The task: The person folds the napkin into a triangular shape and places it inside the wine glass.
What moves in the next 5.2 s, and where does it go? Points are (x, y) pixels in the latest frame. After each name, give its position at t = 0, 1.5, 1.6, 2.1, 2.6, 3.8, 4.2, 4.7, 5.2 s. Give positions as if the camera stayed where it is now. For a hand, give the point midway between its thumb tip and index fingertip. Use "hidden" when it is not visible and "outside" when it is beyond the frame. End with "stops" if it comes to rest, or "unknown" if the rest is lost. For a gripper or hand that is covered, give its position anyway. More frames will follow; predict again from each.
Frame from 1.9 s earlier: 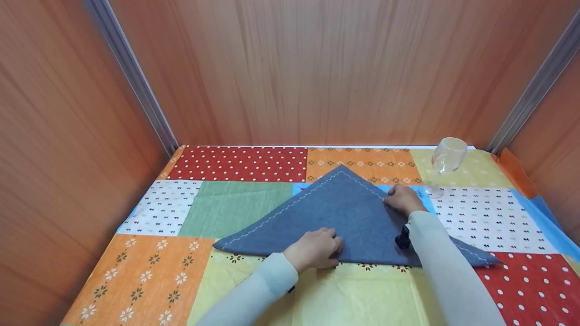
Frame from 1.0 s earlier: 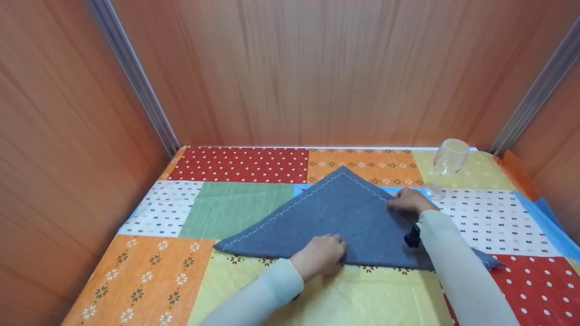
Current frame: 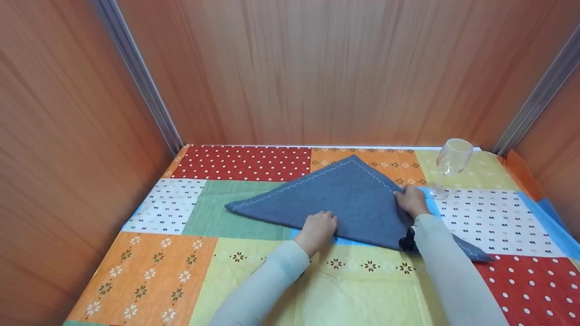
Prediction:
blue-gray cloth napkin: (352, 202) (353, 195) (353, 195) (354, 195) (363, 194) (366, 196) (369, 198) stops
left hand: (326, 226) (328, 215) (328, 217) (326, 218) (325, 211) (324, 209) (323, 206) (346, 222) (338, 220)
right hand: (393, 196) (402, 200) (401, 200) (401, 201) (410, 205) (412, 199) (410, 200) (408, 201) (410, 206)

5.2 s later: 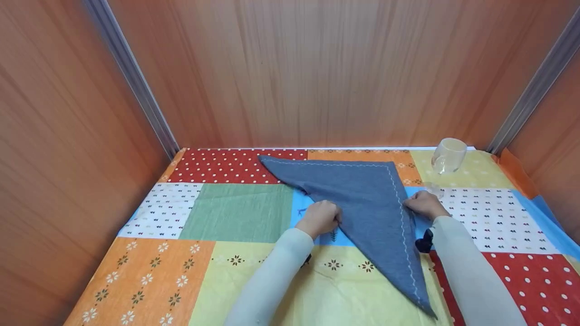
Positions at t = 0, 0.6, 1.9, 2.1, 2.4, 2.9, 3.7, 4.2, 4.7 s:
blue-gray cloth napkin: (365, 202) (358, 204) (346, 206) (341, 206) (337, 205) (332, 205) stops
left hand: (336, 221) (321, 209) (315, 214) (307, 210) (302, 206) unknown
right hand: (407, 205) (397, 213) (391, 212) (387, 218) (384, 223) (377, 228) (366, 239) (381, 208) (376, 202)

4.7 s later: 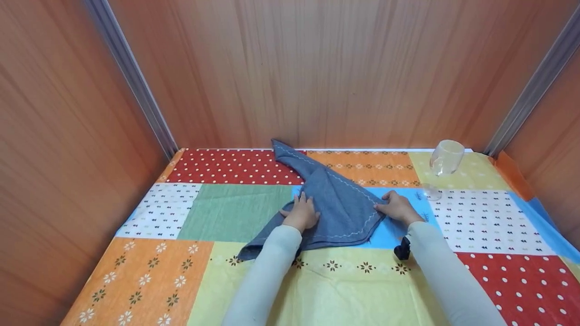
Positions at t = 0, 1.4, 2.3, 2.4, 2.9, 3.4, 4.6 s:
blue-gray cloth napkin: (328, 207) (335, 210) (339, 209) (342, 208) (349, 206) stops
left hand: (311, 205) (311, 206) (311, 205) (311, 205) (311, 206) (317, 218) (298, 217)
right hand: (375, 203) (382, 223) (379, 208) (383, 209) (397, 219) (398, 220) (392, 229)

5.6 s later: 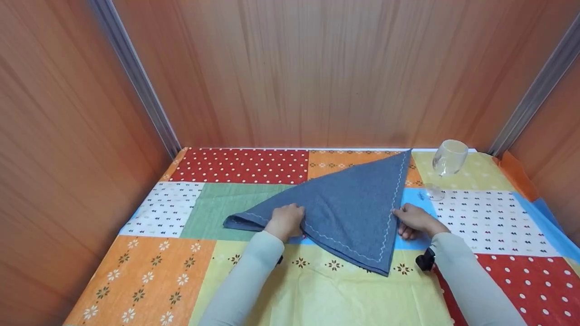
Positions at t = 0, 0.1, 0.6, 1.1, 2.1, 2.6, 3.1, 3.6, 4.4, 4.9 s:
blue-gray cloth napkin: (344, 206) (344, 206) (344, 207) (340, 209) (339, 209) (336, 209) stops
left hand: (296, 223) (295, 223) (290, 219) (284, 209) (277, 208) (276, 208) (272, 203) (273, 208) unknown
right hand: (391, 215) (392, 215) (392, 220) (385, 229) (388, 217) (387, 223) (382, 229) (383, 229) (383, 229) (381, 235)

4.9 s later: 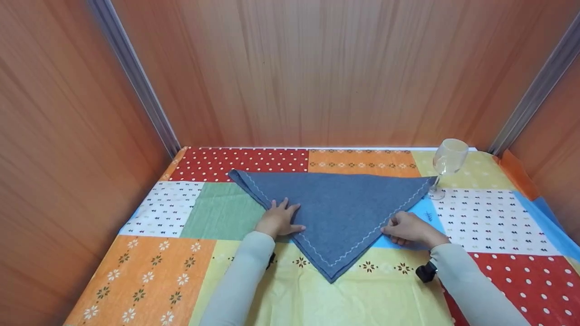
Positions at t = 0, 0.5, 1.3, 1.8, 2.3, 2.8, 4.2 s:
right hand: (381, 234) (348, 252) (336, 271) (336, 270) (336, 271) (336, 277) (331, 264)

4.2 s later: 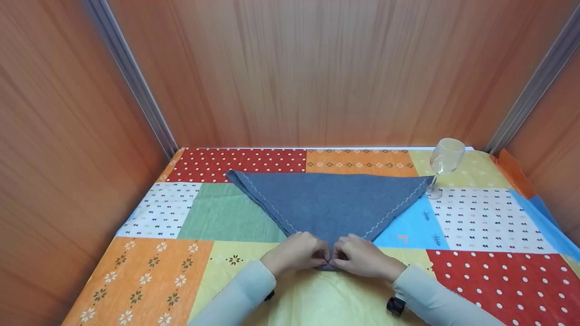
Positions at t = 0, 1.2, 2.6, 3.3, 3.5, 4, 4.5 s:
left hand: (324, 262) (321, 259) (318, 258) (318, 263) (317, 261) (317, 252) (315, 243)
right hand: (329, 264) (330, 260) (330, 253) (335, 261) (336, 260) (334, 252) (334, 244)

